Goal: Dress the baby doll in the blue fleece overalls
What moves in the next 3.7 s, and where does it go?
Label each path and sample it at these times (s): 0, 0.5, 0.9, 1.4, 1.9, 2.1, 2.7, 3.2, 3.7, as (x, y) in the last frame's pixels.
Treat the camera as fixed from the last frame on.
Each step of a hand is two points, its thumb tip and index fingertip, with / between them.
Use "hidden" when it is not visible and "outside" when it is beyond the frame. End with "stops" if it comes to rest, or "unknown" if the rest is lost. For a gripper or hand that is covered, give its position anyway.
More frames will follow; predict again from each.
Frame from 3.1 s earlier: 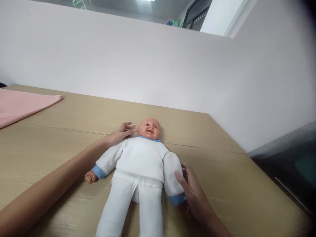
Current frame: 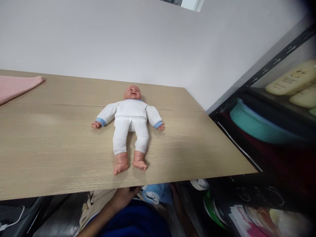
blue fleece overalls: (157, 194) (153, 207) (153, 180) (132, 128) (133, 119) (133, 116) (134, 115) (136, 112) (134, 110)
left hand: (140, 185)/(142, 180) (125, 224)/(133, 204) (130, 175)/(135, 144) (130, 113)/(132, 107) (132, 107)/(128, 97) (133, 106)/(134, 87) (131, 101)/(131, 93) (128, 102)/(128, 94) (129, 103)/(125, 100)

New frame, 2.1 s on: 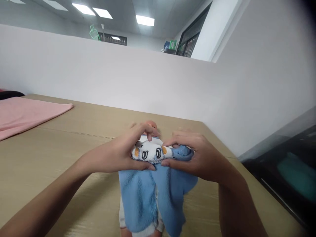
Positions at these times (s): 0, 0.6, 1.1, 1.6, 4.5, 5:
blue fleece overalls: (155, 184) (157, 183) (159, 176) (157, 173) (148, 171) (147, 172)
left hand: (156, 167)/(158, 141) (154, 162)/(155, 152) (149, 158)/(150, 145) (150, 160)/(145, 152) unknown
right hand: (159, 162)/(163, 152) (159, 171)/(161, 154) (165, 168)/(175, 152) (171, 144)/(178, 144) (159, 176)/(142, 154) (160, 175)/(144, 148)

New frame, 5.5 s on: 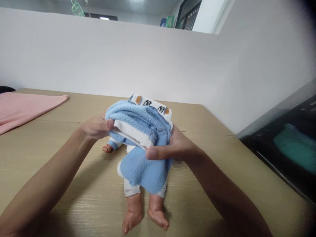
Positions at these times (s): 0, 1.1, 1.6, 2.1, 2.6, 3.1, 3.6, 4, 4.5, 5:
blue fleece overalls: (143, 137) (146, 231) outside (143, 235) (143, 233) (144, 216) (145, 206) (143, 197) (142, 193) (151, 200)
left hand: (119, 120)/(126, 123) (122, 214)/(123, 200) (121, 219)/(122, 203) (123, 217)/(124, 193) (126, 224)/(125, 186) (122, 194)/(123, 175) (124, 186)/(126, 187) (126, 181)/(129, 173) (121, 171)/(120, 165) (162, 186)/(158, 178)

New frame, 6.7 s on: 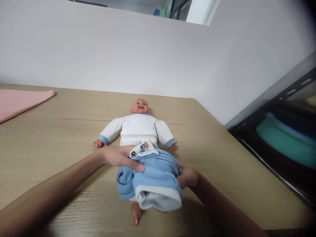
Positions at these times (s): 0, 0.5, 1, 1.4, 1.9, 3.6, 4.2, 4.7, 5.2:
blue fleece overalls: (150, 174) (146, 172) (145, 168) (148, 168) (151, 177) (149, 191) (148, 176) (145, 175) (148, 179)
left hand: (145, 171)/(148, 170) (131, 190)/(140, 176) (139, 172)/(149, 165) (152, 183)/(162, 159) (159, 173)/(158, 171) (153, 191)/(158, 167) (143, 182)/(145, 175) (142, 189)/(147, 180) (154, 185)/(160, 172)
right hand: (176, 192)/(149, 171) (165, 179)/(156, 175) (159, 191)/(144, 166) (157, 164)/(151, 152) (162, 171)/(156, 166) (161, 198)/(163, 184) (164, 183)/(163, 173) (163, 183)/(157, 165) (171, 185)/(158, 168)

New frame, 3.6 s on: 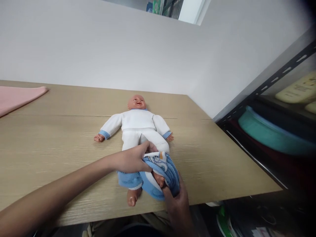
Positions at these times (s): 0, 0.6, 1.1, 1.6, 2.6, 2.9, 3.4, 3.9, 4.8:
blue fleece overalls: (150, 174) (148, 162) (147, 161) (149, 163) (144, 160) (143, 159) (143, 154) (140, 148) (139, 148)
left hand: (154, 173)/(157, 155) (145, 166)/(147, 161) (145, 171)/(148, 164) (155, 167)/(159, 157) unknown
right hand: (160, 180)/(162, 170) (163, 167)/(161, 160) (162, 166)/(156, 153) (169, 166)/(157, 155) (159, 139)/(158, 142) (156, 142)/(154, 140) (155, 135)/(155, 139) (152, 129)/(152, 131) (152, 127)/(152, 131)

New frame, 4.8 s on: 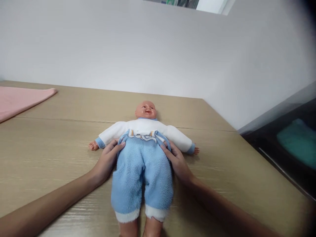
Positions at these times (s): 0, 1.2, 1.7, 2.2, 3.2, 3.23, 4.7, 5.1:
blue fleece overalls: (143, 168) (143, 165) (144, 164) (140, 164) (137, 165) (137, 165) (140, 159) (140, 159)
left hand: (128, 141)/(127, 142) (125, 146)/(127, 144) (123, 135)/(126, 133) (118, 131)/(124, 133) (116, 132)/(116, 135) (116, 132)/(116, 135) (120, 121)/(119, 126) (126, 117)/(123, 123)
right hand: (162, 142)/(161, 146) (163, 148)/(165, 152) (166, 138)/(156, 146) (169, 139)/(161, 143) (116, 131)/(109, 128) (116, 132)/(107, 130) (125, 122)/(128, 129) (130, 121)/(133, 128)

